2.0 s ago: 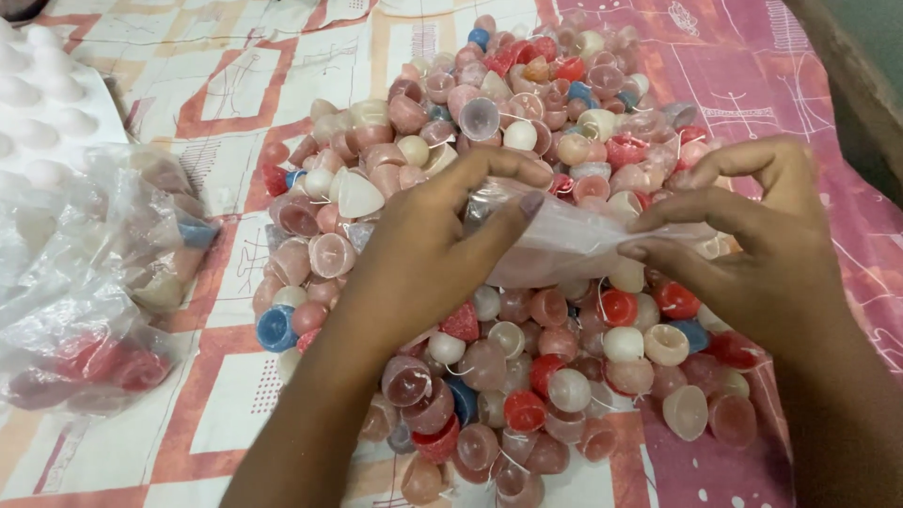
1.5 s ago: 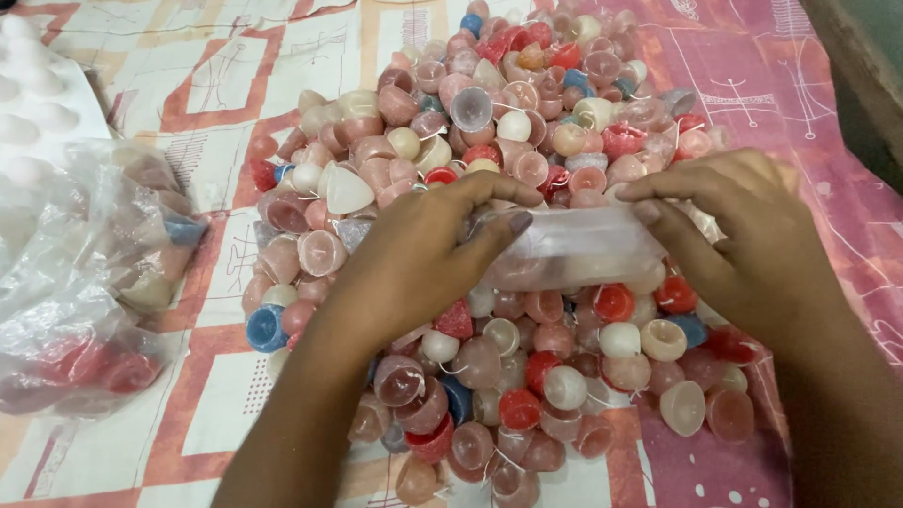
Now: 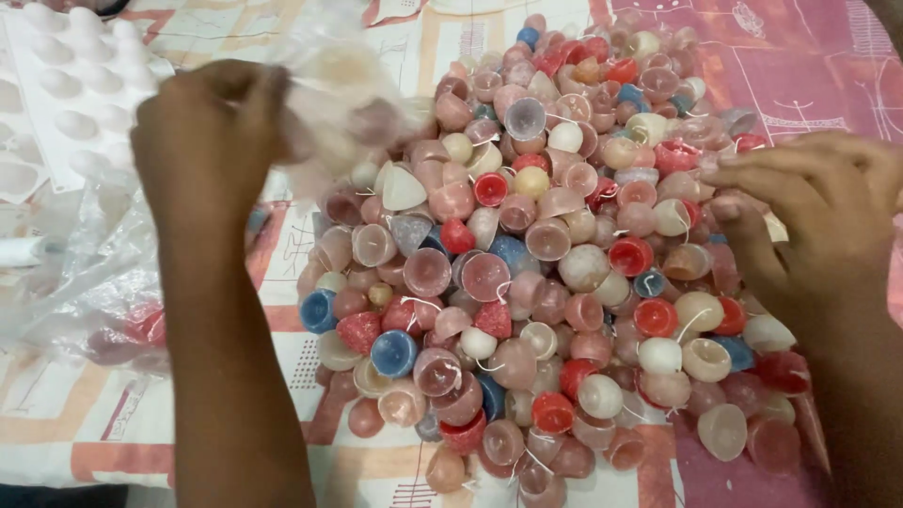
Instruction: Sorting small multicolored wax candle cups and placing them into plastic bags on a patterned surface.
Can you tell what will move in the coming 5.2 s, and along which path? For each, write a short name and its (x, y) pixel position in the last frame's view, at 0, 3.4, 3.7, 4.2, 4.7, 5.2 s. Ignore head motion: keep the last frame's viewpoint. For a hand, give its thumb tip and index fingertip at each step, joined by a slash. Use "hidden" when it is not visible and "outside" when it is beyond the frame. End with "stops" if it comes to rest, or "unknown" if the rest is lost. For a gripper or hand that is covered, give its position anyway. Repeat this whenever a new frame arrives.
clear zip bag of candle cups: (339, 106) (282, 166) stops
clear zip bag: hidden (723, 237) (714, 216) (682, 210) (664, 203) (668, 188)
left hand: (278, 78)/(271, 88) (713, 361)/(732, 303) (646, 309)/(673, 268) (636, 261)/(630, 248) (631, 254)/(628, 248) (613, 243)/(647, 199)
right hand: (721, 202)/(726, 182) (848, 184)/(842, 190) (776, 157)/(752, 149) (671, 304)/(687, 274) (695, 302)/(702, 278) (681, 310)/(687, 280)

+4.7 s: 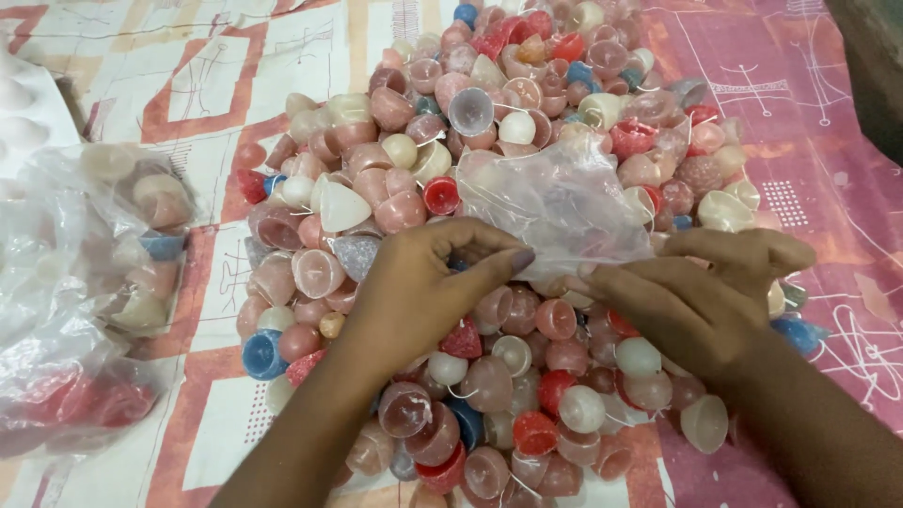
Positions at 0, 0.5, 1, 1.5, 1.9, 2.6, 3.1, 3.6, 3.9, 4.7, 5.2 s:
clear zip bag: (553, 205) (542, 193) (538, 216) (580, 230) (566, 211) (483, 134) (496, 150) (526, 174) (553, 185) (542, 168) (553, 166)
beige wax candle cup: hidden hidden hidden hidden hidden (536, 256) (536, 256) (555, 275) (560, 222) hidden hidden
left hand: (519, 265)/(520, 257) (489, 260)/(516, 211) (589, 381)/(618, 335) (605, 388)/(629, 328) (569, 325)/(587, 275) (391, 181)/(425, 99) (410, 181)/(448, 112) (440, 205)/(488, 139) (463, 228)/(524, 147) (462, 216)/(521, 130) (464, 219)/(532, 131)
right hand: (598, 304)/(599, 280) (575, 320)/(573, 292) (563, 299)/(545, 258) (649, 266)/(627, 235) (651, 299)/(615, 258) (585, 238)/(572, 207) (542, 283)/(561, 228) (578, 321)/(573, 266) (594, 290)/(601, 212) (632, 206)/(620, 178) (541, 307)/(538, 262)

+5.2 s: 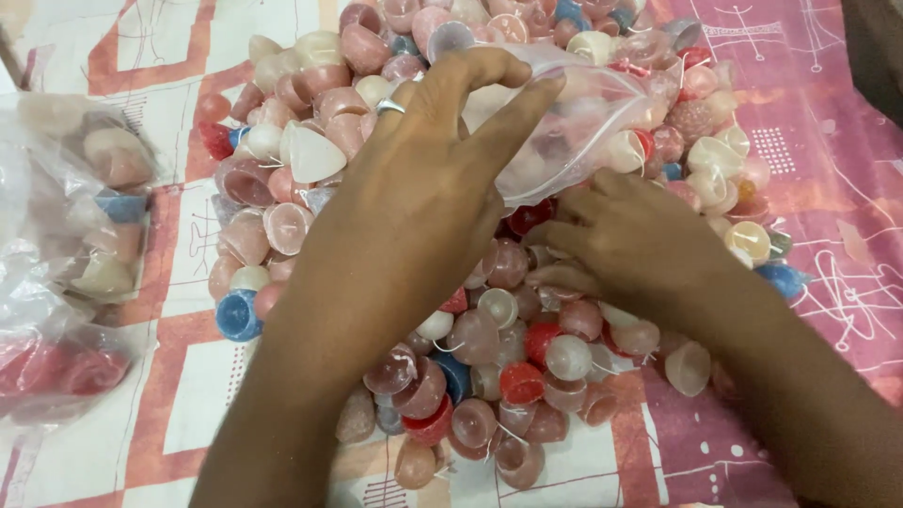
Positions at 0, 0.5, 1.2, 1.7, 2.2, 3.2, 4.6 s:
clear zip bag: (571, 124) (558, 125) (558, 123) (564, 124) (519, 97) (553, 99) (562, 102)
left hand: (468, 187)/(549, 82) (464, 195)/(543, 90) (456, 184)/(533, 91) (461, 193)/(540, 89) (504, 174)/(539, 65) (464, 167)/(530, 80) (479, 175)/(543, 96)
right hand: (545, 280)/(541, 233) (513, 292)/(512, 224) (528, 301)/(518, 243) (553, 310)/(542, 253) (532, 124)/(538, 69) (727, 308)/(725, 272) (732, 364)/(733, 320)

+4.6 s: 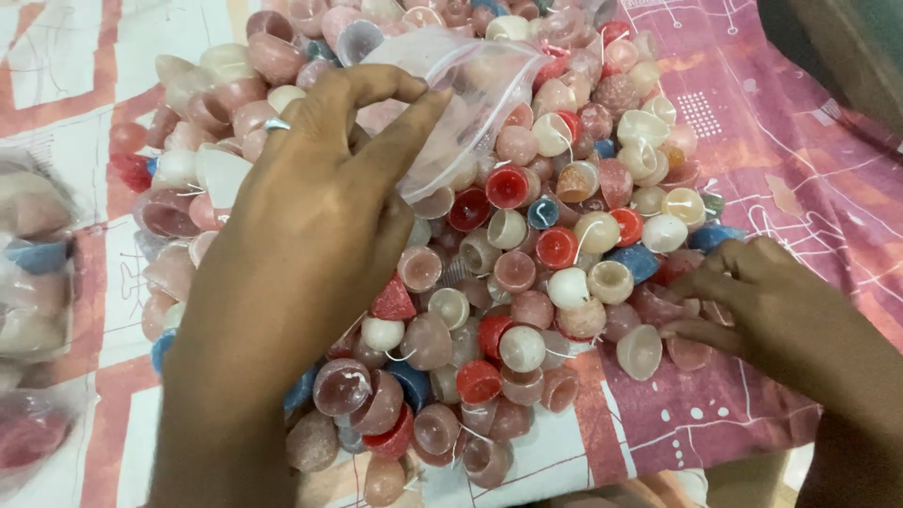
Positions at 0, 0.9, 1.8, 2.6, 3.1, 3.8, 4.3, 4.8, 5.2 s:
clear zip bag: (459, 106) (440, 108) (437, 108) (435, 108) (412, 103) (399, 99) (426, 55) (556, 171) (568, 183)
dark pink wax candle cup: (663, 296) (412, 124) (415, 119) (416, 121) (404, 121) (431, 107) (448, 98) (589, 186) (598, 191)
cream white wax candle cup: (642, 130) (642, 130) (642, 130) (642, 130) (491, 92) (379, 149) (362, 105) (486, 209) (502, 209)
left hand: (388, 191)/(436, 102) (383, 198)/(409, 93) (381, 198)/(410, 96) (372, 193)/(408, 100) (360, 184)/(393, 80) (370, 179)/(362, 44) (260, 6)/(298, 7) (456, 210)/(395, 151) (471, 162)/(461, 92)
right hand: (684, 337)/(681, 294) (541, 76)/(544, 41) (658, 122)/(659, 111) (674, 116)/(661, 107) (532, 23)/(509, 55) (423, 146)/(443, 112) (544, 36)/outside (676, 156)/(708, 90) (654, 132)/(660, 95)

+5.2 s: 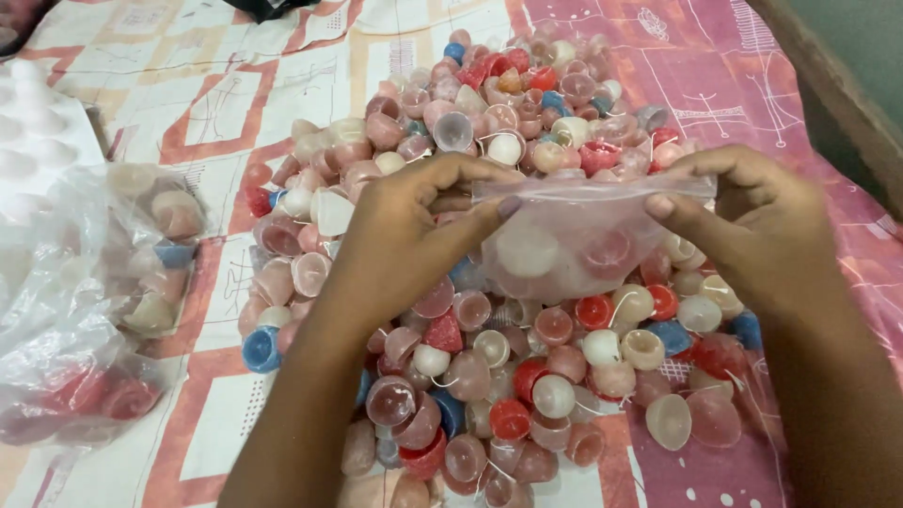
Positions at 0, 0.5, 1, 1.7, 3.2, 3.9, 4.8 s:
clear zip bag: (581, 237) (582, 240) (577, 248) (572, 270) stops
cream white wax candle cup: (526, 250) (536, 259) (532, 271) hidden hidden hidden hidden
left hand: (505, 211)/(505, 162) (551, 239)/(560, 184) (538, 225)/(527, 175) (528, 255)/(533, 233) (523, 292)/(535, 269) (530, 292)/(531, 283) (527, 288)/(535, 276)
right hand: (656, 207)/(664, 179) (623, 216)/(646, 176) (636, 220)/(645, 208) (626, 267)/(629, 248) (579, 295)/(576, 262) (582, 277)/(587, 261) (580, 276)/(595, 264)

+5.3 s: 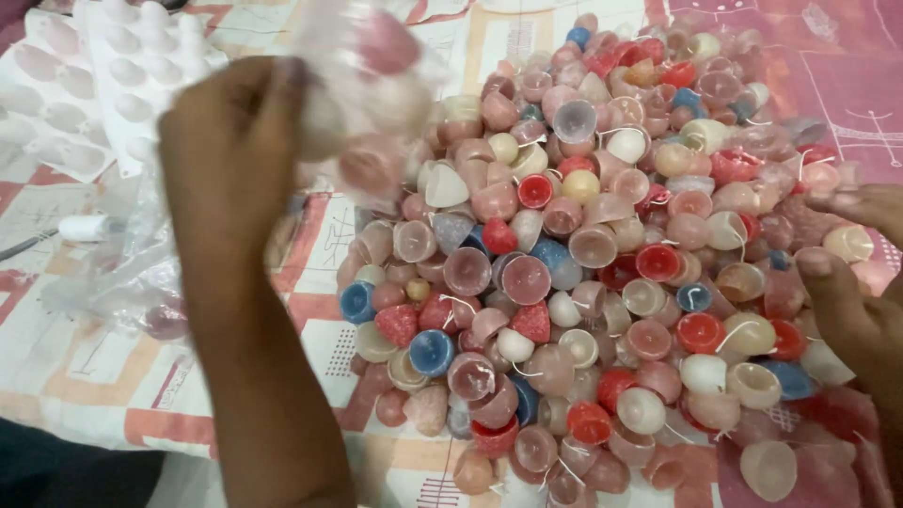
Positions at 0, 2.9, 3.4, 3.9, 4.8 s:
clear zip bag: (364, 99) hidden hidden (259, 229) (259, 229)
clear zip bag: hidden outside outside outside (752, 342)
dark pink wax candle cup: (384, 42) hidden hidden hidden (268, 201)
cream white wax candle cup: (399, 103) hidden hidden hidden (290, 213)
right hand: (806, 242)/(837, 223) outside outside outside outside/(808, 251)

